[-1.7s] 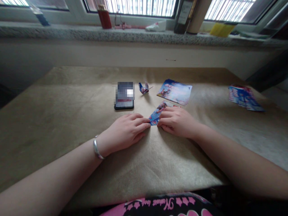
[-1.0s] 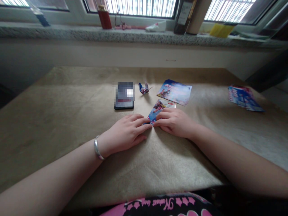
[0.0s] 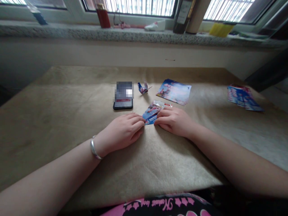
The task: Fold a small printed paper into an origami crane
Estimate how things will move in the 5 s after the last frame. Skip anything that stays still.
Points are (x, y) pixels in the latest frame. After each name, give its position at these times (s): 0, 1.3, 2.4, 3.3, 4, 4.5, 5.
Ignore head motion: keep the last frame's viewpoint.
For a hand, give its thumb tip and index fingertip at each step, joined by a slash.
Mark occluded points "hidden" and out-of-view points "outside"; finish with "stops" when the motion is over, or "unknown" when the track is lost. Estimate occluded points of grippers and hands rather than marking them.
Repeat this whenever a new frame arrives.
colorful printed origami paper: (155, 113) (157, 113) (157, 114) (158, 113) (153, 118) (152, 121) (150, 123)
left hand: (143, 130)/(146, 127) (142, 131)/(149, 126) (141, 131)/(148, 126) (142, 131)/(149, 126) (144, 135)/(152, 134) (146, 134)/(152, 121) (144, 136)/(154, 128)
right hand: (158, 123)/(155, 125) (170, 121)/(166, 124) (176, 120)/(173, 124) (180, 121)/(177, 125) (162, 119)/(161, 112) (160, 119)/(156, 110) (166, 113)/(164, 117)

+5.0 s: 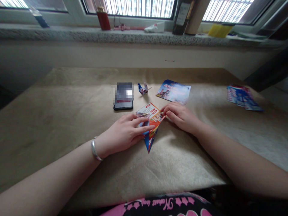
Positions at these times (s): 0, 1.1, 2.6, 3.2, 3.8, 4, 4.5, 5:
colorful printed origami paper: (150, 123) (153, 126) (151, 121) (150, 117) (151, 112) stops
left hand: (144, 136)/(154, 128) (145, 133)/(148, 128) (133, 126)/(133, 127) (132, 124)/(131, 127) (133, 119)/(134, 112) (134, 119)/(139, 112) (141, 127)/(147, 120) (140, 126)/(141, 123)
right hand: (165, 113)/(164, 117) (163, 127)/(157, 119) (169, 127)/(165, 128) (172, 125)/(169, 127) (168, 116)/(169, 117) (163, 116)/(163, 110) (162, 117)/(158, 112) (166, 120)/(160, 122)

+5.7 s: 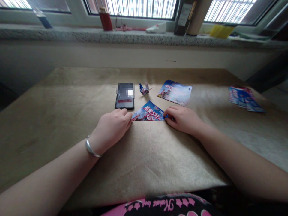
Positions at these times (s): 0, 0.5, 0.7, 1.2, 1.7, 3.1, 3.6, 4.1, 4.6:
left hand: (131, 121)/(127, 122) (133, 120)/(130, 116) (133, 119)/(132, 116) (133, 119)/(134, 120) (139, 128)/(142, 126) (142, 128)/(142, 127) (142, 127)/(143, 127) (143, 121)/(141, 125) (140, 119)/(137, 124)
right hand: (168, 118)/(165, 118) (166, 117)/(163, 110) (167, 116)/(164, 112) (167, 119)/(166, 121) (165, 125)/(163, 126) (164, 125)/(162, 127) (163, 125)/(161, 127) (161, 122)/(160, 122) (160, 123)/(157, 122)

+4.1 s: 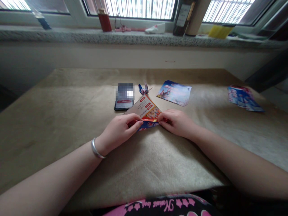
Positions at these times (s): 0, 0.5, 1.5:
left hand: (143, 123)/(141, 126) (140, 120)/(137, 125) (136, 123)/(134, 123)
right hand: (161, 123)/(160, 124) (160, 124)/(157, 124) (158, 125)/(153, 125)

